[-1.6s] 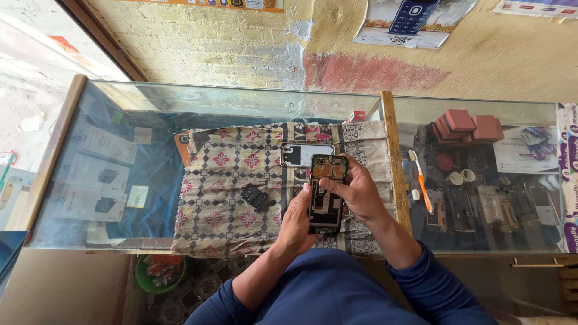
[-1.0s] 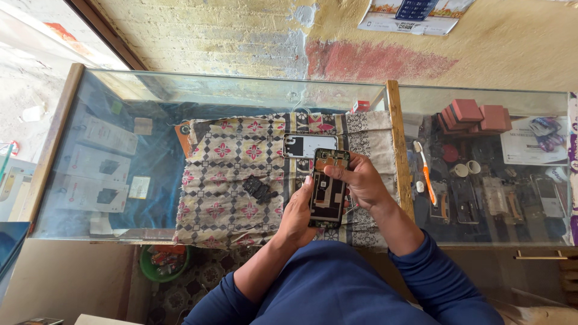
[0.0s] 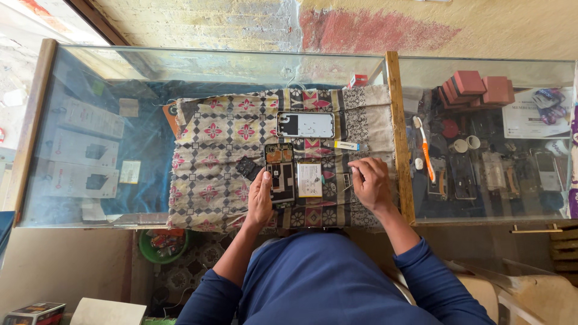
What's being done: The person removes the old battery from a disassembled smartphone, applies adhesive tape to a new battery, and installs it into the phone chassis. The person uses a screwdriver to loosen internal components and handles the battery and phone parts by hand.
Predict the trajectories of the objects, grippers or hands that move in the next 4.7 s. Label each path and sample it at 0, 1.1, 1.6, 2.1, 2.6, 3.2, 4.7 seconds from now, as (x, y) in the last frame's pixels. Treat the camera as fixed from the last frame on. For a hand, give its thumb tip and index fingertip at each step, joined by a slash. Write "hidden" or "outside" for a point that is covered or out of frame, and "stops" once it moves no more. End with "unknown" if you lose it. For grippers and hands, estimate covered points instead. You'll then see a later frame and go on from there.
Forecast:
opened black smartphone chassis: (280, 172) (281, 160) (301, 172) (324, 182) (325, 181) (326, 179) (325, 175)
left hand: (268, 166)/(282, 160) (258, 160)/(286, 145) (270, 169)/(289, 152) (286, 176)/(315, 152) (293, 177)/(314, 150) (294, 175)/(312, 150) (296, 183)/(325, 139)
right hand: (349, 160)/(345, 154) (367, 168)/(360, 172) (325, 191)/(330, 178) (331, 185)/(334, 180) (369, 204)/(373, 198) (354, 201)/(362, 195) (388, 168)/(392, 159)

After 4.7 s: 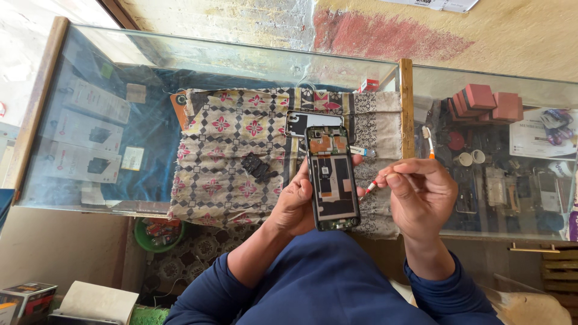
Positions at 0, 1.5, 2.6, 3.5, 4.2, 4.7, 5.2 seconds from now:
opened black smartphone chassis: (331, 178) (343, 195) (342, 197) (342, 195) (339, 206) stops
small thin metal pry blade: hidden (382, 160) (380, 172) (376, 154) (356, 153) (363, 154) (371, 162)
left hand: (303, 184)/(333, 142) (308, 197)/(356, 169) (303, 199)/(355, 165) (308, 202)/(352, 168) (305, 199)/(361, 176) (299, 191)/(355, 171) (297, 195)/(356, 170)
right hand: (395, 176)/(400, 167) (395, 161)/(404, 156) (396, 170)/(401, 169) (385, 158)/(394, 158) (366, 160)/(371, 155) (371, 157)/(380, 157) (386, 162)/(391, 158)

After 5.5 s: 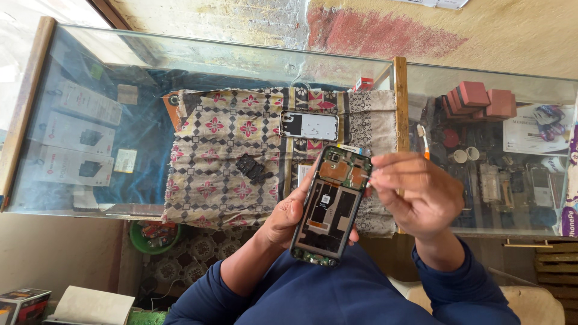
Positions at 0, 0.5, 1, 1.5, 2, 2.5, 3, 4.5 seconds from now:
opened black smartphone chassis: (331, 205) (331, 209) (334, 212) (336, 204) (339, 204) (335, 181) (332, 182) (327, 181)
small thin metal pry blade: (365, 174) (362, 194) (354, 192) (364, 182) (375, 173) hidden hidden hidden
left hand: (292, 204)/(330, 150) (289, 214)/(326, 142) (301, 221)/(325, 141) (314, 217)/(321, 140) (312, 212)/(331, 146) (319, 180)/(326, 144) (320, 180)/(325, 147) (316, 165)/(322, 149)
right hand: (377, 184)/(385, 177) (365, 200)/(374, 196) (354, 199)/(365, 194) (354, 204)/(355, 191) (383, 170)/(387, 166) (360, 169)/(346, 164) (352, 174)/(340, 166) (360, 152)/(363, 145)

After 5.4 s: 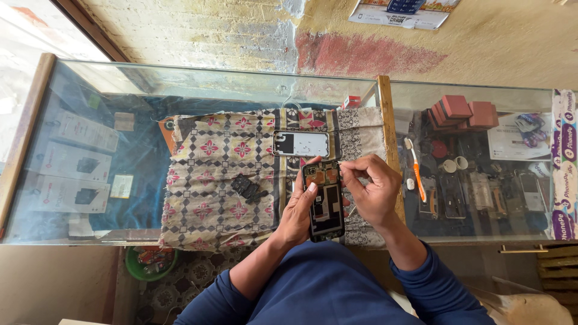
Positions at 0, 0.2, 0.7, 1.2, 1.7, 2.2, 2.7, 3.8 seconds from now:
opened black smartphone chassis: (324, 200) (325, 201) (322, 202) (323, 206) (325, 207) (328, 209) (332, 215) (335, 220)
left hand: (315, 185)/(317, 158) (316, 185)/(319, 158) (314, 184)/(318, 159) (313, 186)/(321, 159) (315, 188)/(322, 161) (319, 190)/(326, 161) (326, 197)/(333, 165) (330, 200)/(341, 173)
right hand: (343, 167)/(346, 164) (342, 167)/(345, 165) (342, 165)/(344, 164) (351, 170)/(352, 166) (353, 178)/(355, 175) (353, 181)/(354, 177) (349, 178)/(348, 171) (342, 179)/(344, 172)

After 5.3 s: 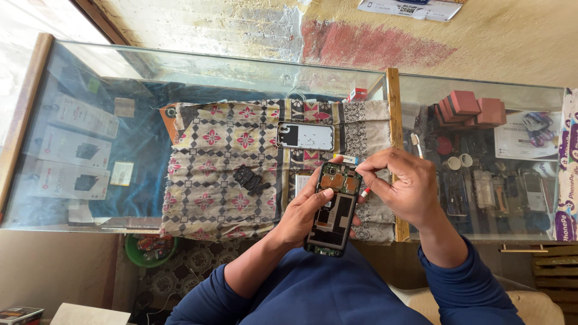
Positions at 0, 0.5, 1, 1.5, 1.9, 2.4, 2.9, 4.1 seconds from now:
opened black smartphone chassis: (333, 209) (333, 207) (331, 208) (313, 193) (295, 188) (277, 185) (300, 196) (322, 207)
left hand: (330, 190)/(338, 156) (328, 188)/(336, 155) (329, 190)/(337, 157) (312, 181)/(312, 151) (287, 172)/(290, 148) (258, 168)/(269, 146) (279, 172)/(305, 155) (296, 173)/(323, 149)
right hand: (361, 170)/(365, 167) (371, 169)/(376, 168) (368, 172)/(372, 170) (345, 176)/(343, 174) (392, 163)/(392, 158) (397, 169)/(396, 164) (399, 185)/(400, 169) (351, 164)/(359, 158)

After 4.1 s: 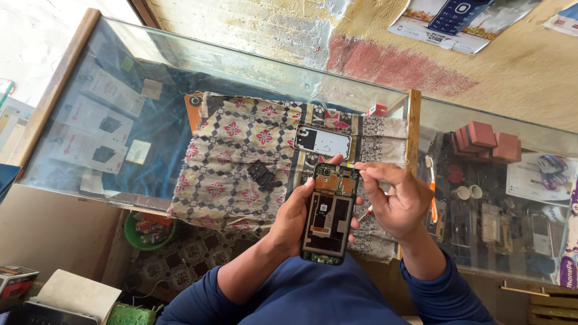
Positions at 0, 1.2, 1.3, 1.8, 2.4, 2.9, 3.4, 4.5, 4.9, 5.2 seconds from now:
opened black smartphone chassis: (330, 213) (328, 212) (329, 214) (329, 210) (331, 210) (330, 209) (325, 201) (314, 183) stops
small thin metal pry blade: hidden hidden (362, 173) (358, 196) (350, 195) (349, 195) (338, 187) (323, 178) (320, 174) (321, 172)
left hand: (309, 176)/(338, 157) (315, 176)/(341, 160) (315, 177)/(342, 161) (309, 176)/(335, 153) (309, 177)/(336, 151) (308, 176)/(336, 150) (303, 172)/(321, 145) (287, 175)/(296, 141) (289, 170)/(300, 140) (289, 170)/(302, 139)
right hand: (365, 175)/(374, 170) (361, 182)/(367, 180) (368, 176)/(374, 175) (368, 198)/(371, 193) (352, 210)/(360, 206) (351, 207)/(358, 205) (347, 199)/(344, 191) (329, 184)/(328, 178) (327, 174)/(326, 171) (329, 173)/(326, 169)

